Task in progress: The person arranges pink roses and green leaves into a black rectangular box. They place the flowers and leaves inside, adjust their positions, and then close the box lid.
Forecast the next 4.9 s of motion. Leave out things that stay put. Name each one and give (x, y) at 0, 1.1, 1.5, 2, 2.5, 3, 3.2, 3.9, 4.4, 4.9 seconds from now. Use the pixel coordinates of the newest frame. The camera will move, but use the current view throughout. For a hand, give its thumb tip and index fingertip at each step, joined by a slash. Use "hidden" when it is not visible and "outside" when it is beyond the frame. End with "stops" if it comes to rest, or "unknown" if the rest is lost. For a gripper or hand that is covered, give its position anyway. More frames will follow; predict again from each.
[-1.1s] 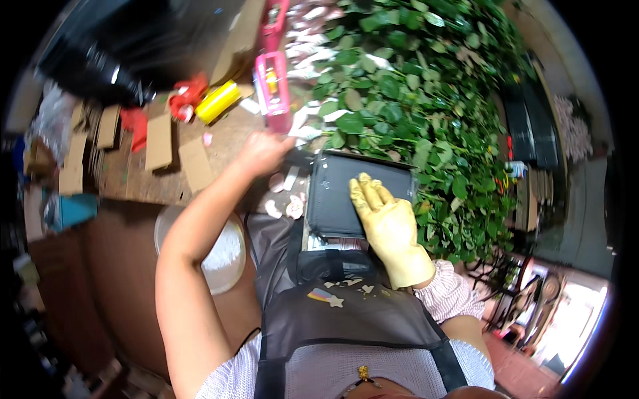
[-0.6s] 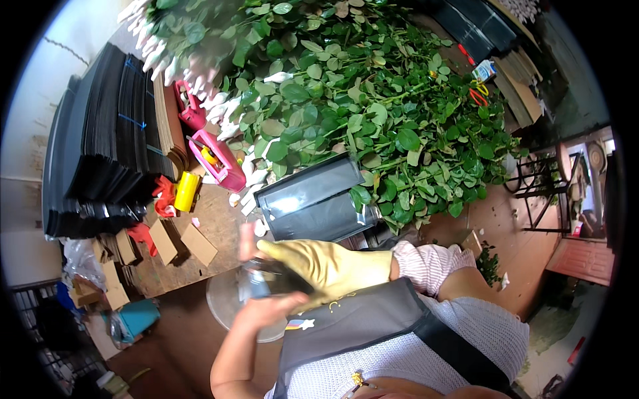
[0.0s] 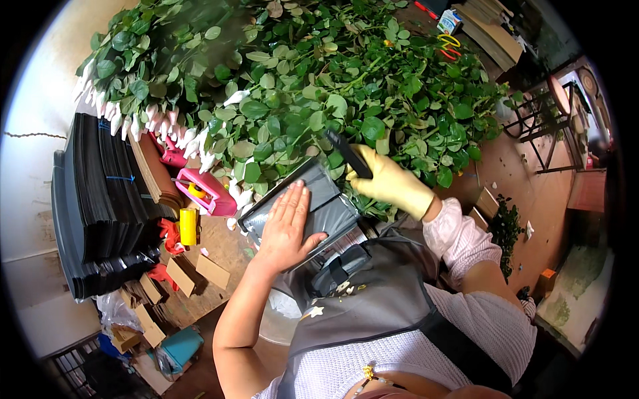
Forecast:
black stapler: (348, 154) (356, 199) (369, 179) (237, 238) (240, 246) stops
left hand: (324, 236)/(305, 188) (324, 227)/(315, 192) (326, 249)/(306, 210) (252, 242)/(229, 231) (331, 166)/(320, 158) (382, 205)/(370, 158) (370, 201)/(372, 165) (219, 191)/(220, 202) (220, 195)/(219, 197) (230, 236)/(235, 238)
right hand: (353, 183)/(349, 152) (375, 219)/(363, 185) (379, 210)/(373, 179) (373, 233)/(361, 217) (353, 209)/(354, 198) (393, 157)/(390, 142) (362, 206)/(353, 205) (323, 228)/(318, 236) (321, 232)/(315, 236) (228, 228)/(234, 243)

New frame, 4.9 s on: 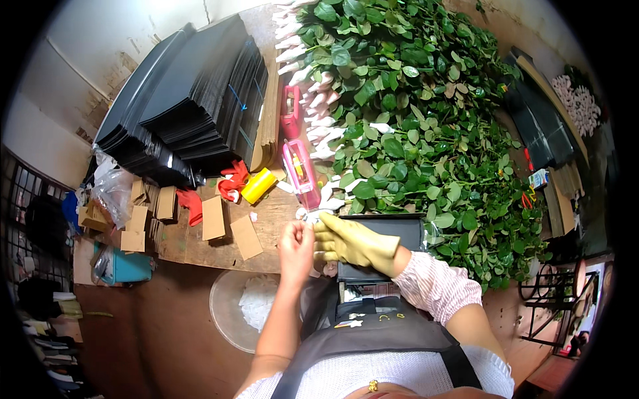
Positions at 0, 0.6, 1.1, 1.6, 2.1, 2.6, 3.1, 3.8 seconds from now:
left hand: (309, 224)/(310, 229) (304, 198)/(305, 202) (411, 208)/(414, 203) (418, 200)/(429, 183) (278, 203)/(278, 195) (299, 177)/(296, 189) (310, 205)/(303, 212) (326, 273)/(315, 278)
right hand: (322, 217)/(309, 232) (323, 258)/(320, 270) (445, 288)/(422, 304) (404, 290)/(403, 292) (419, 298)/(419, 294) (403, 300)/(402, 291) (414, 300)/(415, 287) (358, 301)/(352, 277)

